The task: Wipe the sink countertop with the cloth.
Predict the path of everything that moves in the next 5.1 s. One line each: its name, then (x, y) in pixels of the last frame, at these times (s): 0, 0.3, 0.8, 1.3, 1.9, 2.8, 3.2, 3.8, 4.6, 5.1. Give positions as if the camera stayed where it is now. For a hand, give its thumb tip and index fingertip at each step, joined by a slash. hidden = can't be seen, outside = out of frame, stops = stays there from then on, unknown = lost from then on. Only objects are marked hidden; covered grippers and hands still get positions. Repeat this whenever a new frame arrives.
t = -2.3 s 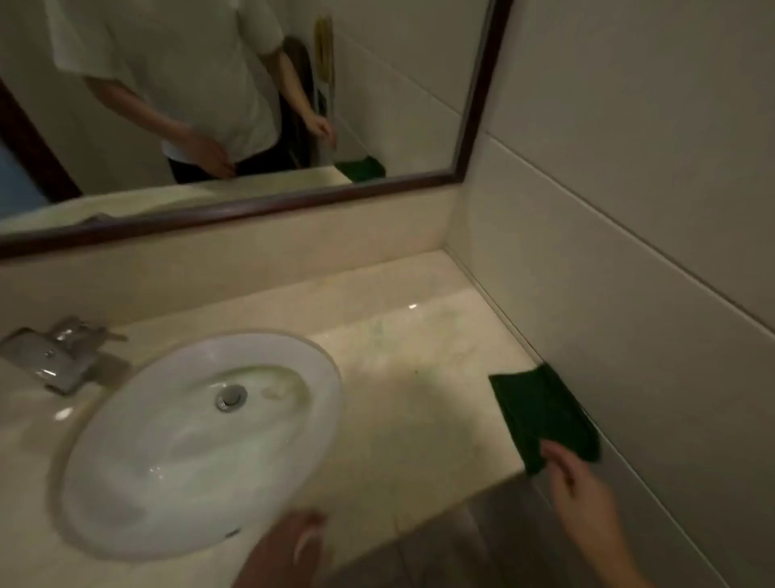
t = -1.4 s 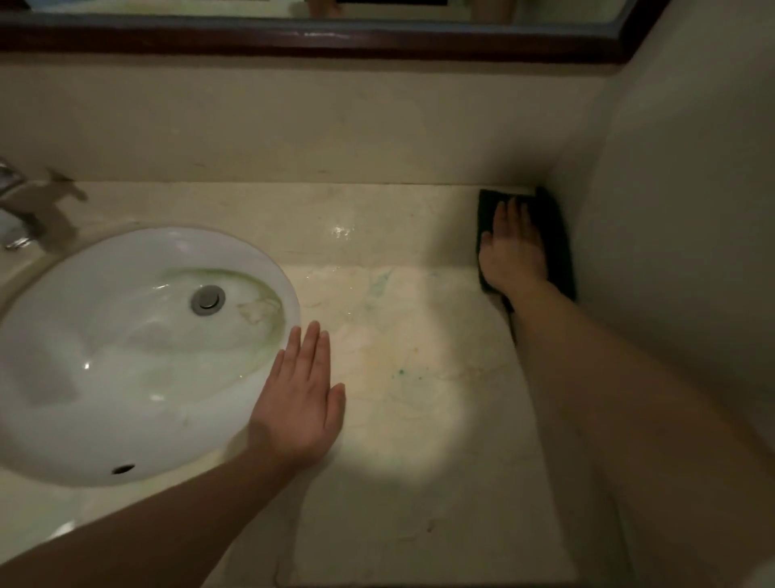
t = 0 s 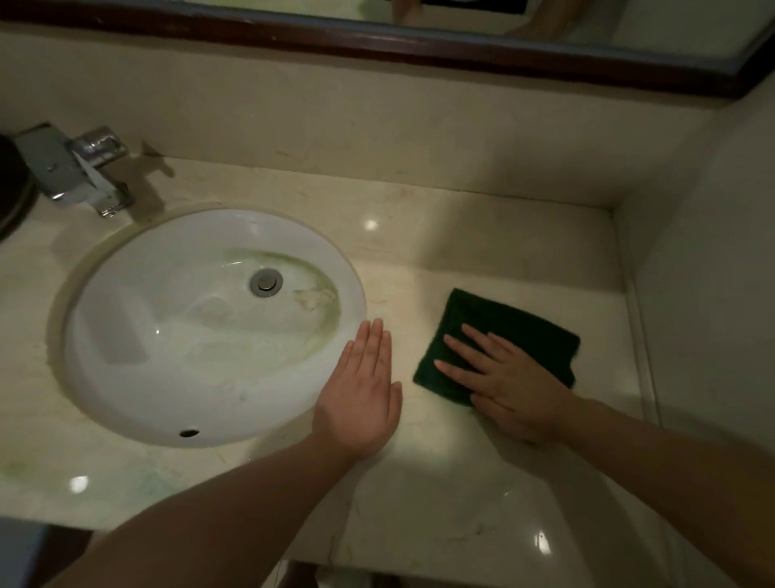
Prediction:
dark green cloth: (499, 349) (527, 275) (468, 309) (487, 366) (484, 452) (463, 522) (495, 529) (586, 583) (464, 501) (460, 454)
left hand: (395, 382)/(382, 334) (396, 380)/(382, 332) (395, 379)/(382, 331) (393, 378)/(385, 332) (387, 444)/(377, 388) (385, 461)/(376, 401) (383, 461)/(374, 401) (383, 463)/(375, 400) (374, 444)/(368, 393) (512, 453)/(495, 393)
right hand: (468, 393)/(436, 362) (494, 281)/(482, 249) (439, 312)/(416, 286) (458, 369)/(431, 336) (455, 437)/(439, 392) (410, 486)/(447, 434) (449, 481)/(492, 438) (552, 536)/(620, 526) (432, 447)/(472, 410) (544, 449)/(559, 406)

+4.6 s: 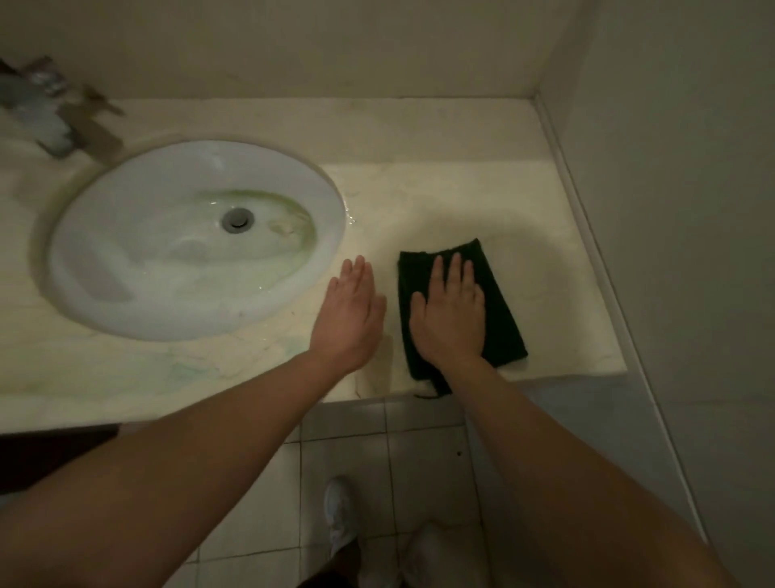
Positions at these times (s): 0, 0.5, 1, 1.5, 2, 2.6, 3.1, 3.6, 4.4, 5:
dark green cloth: (458, 315) (445, 290) (384, 189) (402, 318) (389, 338) (291, 348) (142, 376) (295, 355) (375, 329) (399, 329)
left hand: (375, 294)/(361, 260) (488, 284)/(466, 244) (415, 185)/(391, 155) (440, 317)/(410, 273) (431, 348)/(417, 295) (336, 344)/(316, 296) (189, 366)/(175, 319) (331, 361)/(320, 312) (418, 332)/(402, 285) (441, 329)/(422, 281)
right hand: (423, 290)/(450, 258) (512, 278)/(518, 247) (498, 259)/(510, 232) (496, 258)/(508, 228) (459, 299)/(475, 263) (358, 321)/(366, 283) (348, 320)/(362, 282) (353, 318)/(366, 282) (487, 301)/(493, 274) (484, 303)/(491, 276)

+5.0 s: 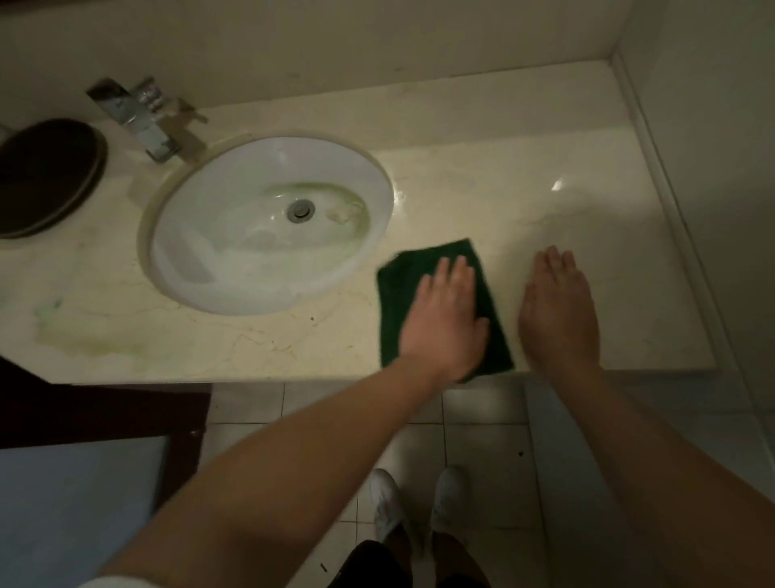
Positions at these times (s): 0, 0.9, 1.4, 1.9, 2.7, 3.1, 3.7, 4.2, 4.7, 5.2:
dark green cloth: (441, 312) (251, 340) (68, 254) (100, 241) (92, 276) (74, 310) (151, 315) (221, 337) (231, 334) (329, 328)
left hand: (485, 313)/(467, 263) (24, 361)/(19, 326) (35, 276)/(29, 246) (38, 275)/(28, 245) (28, 279)/(34, 248) (34, 283)/(34, 248) (95, 302)/(86, 270) (97, 303)/(90, 271) (165, 313)/(149, 281) (163, 315)/(149, 281)
right hand: (537, 287)/(547, 258) (210, 312)/(227, 298) (54, 215)/(77, 210) (63, 228)/(87, 197) (55, 272)/(83, 234) (29, 319)/(50, 280) (110, 302)/(140, 265) (188, 328)/(201, 284) (187, 324)/(204, 285) (291, 315)/(329, 283)

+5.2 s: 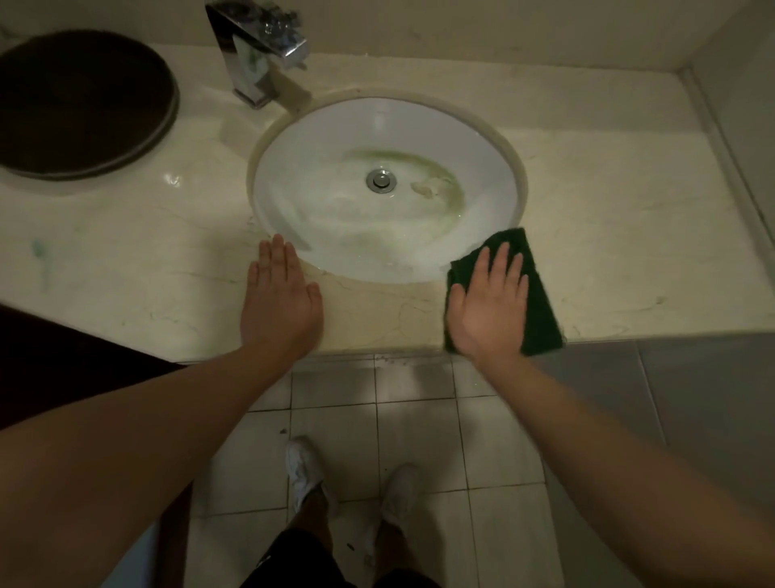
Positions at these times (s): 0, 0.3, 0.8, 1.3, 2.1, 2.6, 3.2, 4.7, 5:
dark green cloth: (503, 296) (387, 315) (456, 306) (241, 280) (110, 220) (43, 226) (175, 280) (175, 210) (259, 257)
left hand: (306, 281)/(282, 243) (307, 282)/(282, 244) (306, 280)/(282, 244) (264, 253)/(267, 228) (137, 222)/(124, 181) (63, 213)/(15, 187) (214, 268)/(154, 258) (209, 200)/(159, 177) (308, 250)/(282, 219)
right hand: (461, 283)/(492, 252) (342, 313)/(359, 267) (414, 288)/(450, 260) (292, 261)/(296, 215) (173, 244)/(186, 205) (164, 246)/(185, 208) (259, 289)/(265, 248) (293, 287)/(306, 249) (327, 285)/(335, 258)

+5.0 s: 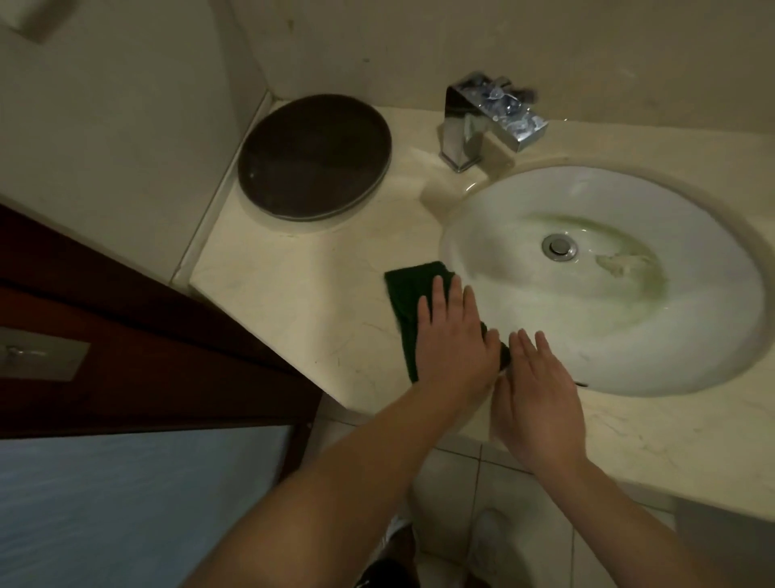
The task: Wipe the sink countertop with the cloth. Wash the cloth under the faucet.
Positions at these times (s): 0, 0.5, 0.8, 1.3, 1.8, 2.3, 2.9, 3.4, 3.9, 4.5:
dark green cloth: (438, 323) (437, 336) (509, 280) (672, 158) (608, 192) (515, 218) (522, 197) (532, 177) (537, 197) (516, 207)
left hand: (491, 329)/(467, 288) (445, 344)/(433, 283) (533, 331)/(517, 240) (641, 189)/(641, 155) (622, 161)/(608, 161) (521, 181)/(517, 189) (503, 159)/(521, 171) (521, 202)/(517, 185) (529, 162)/(529, 156) (501, 161)/(511, 163)
right hand: (508, 373)/(516, 340) (469, 333)/(478, 324) (495, 271)/(504, 252) (718, 121)/(732, 104) (677, 124)/(674, 141) (521, 80)/(527, 88) (545, 113)/(540, 118) (542, 158)/(544, 157) (558, 158)/(562, 170) (505, 184)/(496, 190)

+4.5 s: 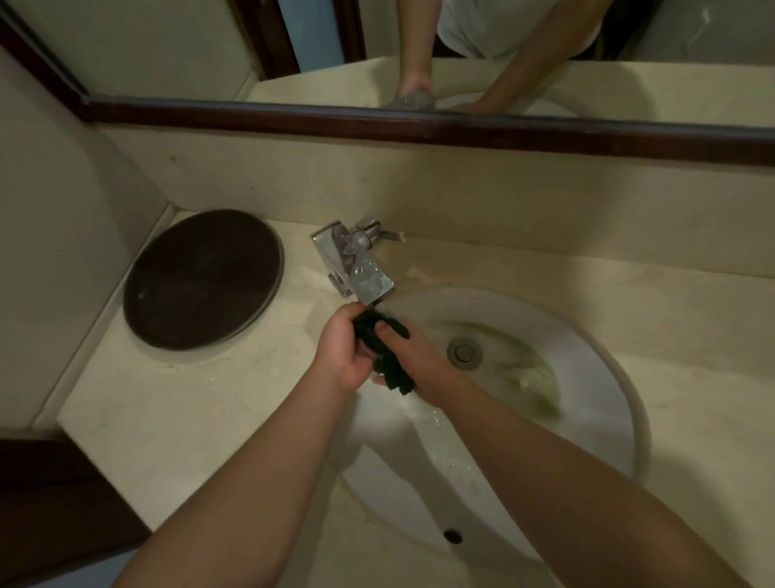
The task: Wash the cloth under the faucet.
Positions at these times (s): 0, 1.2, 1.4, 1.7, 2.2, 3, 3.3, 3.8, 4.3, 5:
dark green cloth: (386, 349) (406, 332) (403, 338) (395, 330) (404, 334) (423, 327) (421, 332) (403, 328) (402, 350) (412, 337)
left hand: (368, 305)/(383, 302) (381, 294)/(392, 296) (380, 288)/(387, 291) (367, 285)/(376, 286) (367, 279)/(377, 285) (409, 317)/(415, 326) (424, 337)/(424, 328) (384, 317)/(388, 318) (389, 353)/(386, 348) (380, 315)/(387, 313)
right hand: (371, 329)/(371, 327) (408, 317)/(395, 324) (403, 320)/(391, 336) (398, 307)/(389, 326) (424, 326)/(424, 343) (418, 300)/(417, 316) (430, 282)/(424, 304) (432, 283)/(425, 306) (421, 273)/(415, 292) (430, 285)/(426, 281)

